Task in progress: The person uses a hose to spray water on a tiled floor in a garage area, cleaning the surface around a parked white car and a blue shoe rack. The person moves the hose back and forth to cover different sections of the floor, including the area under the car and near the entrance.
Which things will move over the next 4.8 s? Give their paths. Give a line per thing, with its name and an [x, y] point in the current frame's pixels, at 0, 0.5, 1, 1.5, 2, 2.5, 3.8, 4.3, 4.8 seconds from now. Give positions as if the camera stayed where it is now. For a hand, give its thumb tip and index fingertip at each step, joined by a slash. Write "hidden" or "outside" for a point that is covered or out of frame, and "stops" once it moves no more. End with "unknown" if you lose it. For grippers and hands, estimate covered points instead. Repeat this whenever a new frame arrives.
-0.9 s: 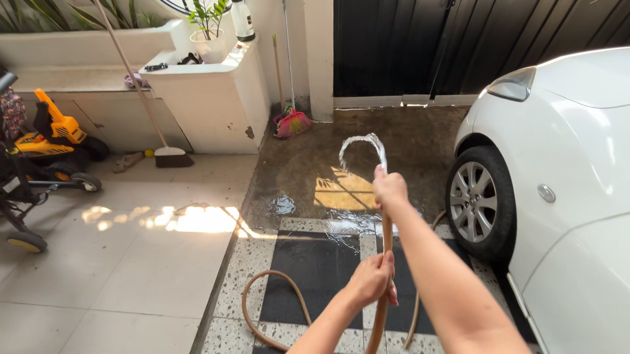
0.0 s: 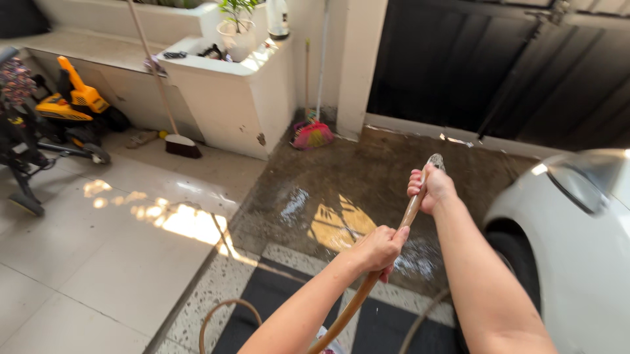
tan garden hose: [408, 216] [338, 164] [346, 145] [368, 131] [367, 143] [368, 143] [384, 144] [384, 147] [385, 155]
left hand: [407, 226]/[396, 255] [331, 166]/[324, 186] [341, 138]/[336, 153] [363, 126]/[357, 137] [363, 138]/[360, 149] [365, 138]/[363, 148] [382, 137]/[378, 148] [382, 140]/[378, 152] [380, 145]/[376, 159]
right hand: [430, 164]/[417, 173] [349, 136]/[344, 142] [353, 131]/[351, 133] [374, 119]/[372, 122] [375, 131]/[372, 135] [375, 134]/[372, 137] [392, 136]/[389, 138] [389, 139]/[388, 140] [388, 150]/[386, 151]

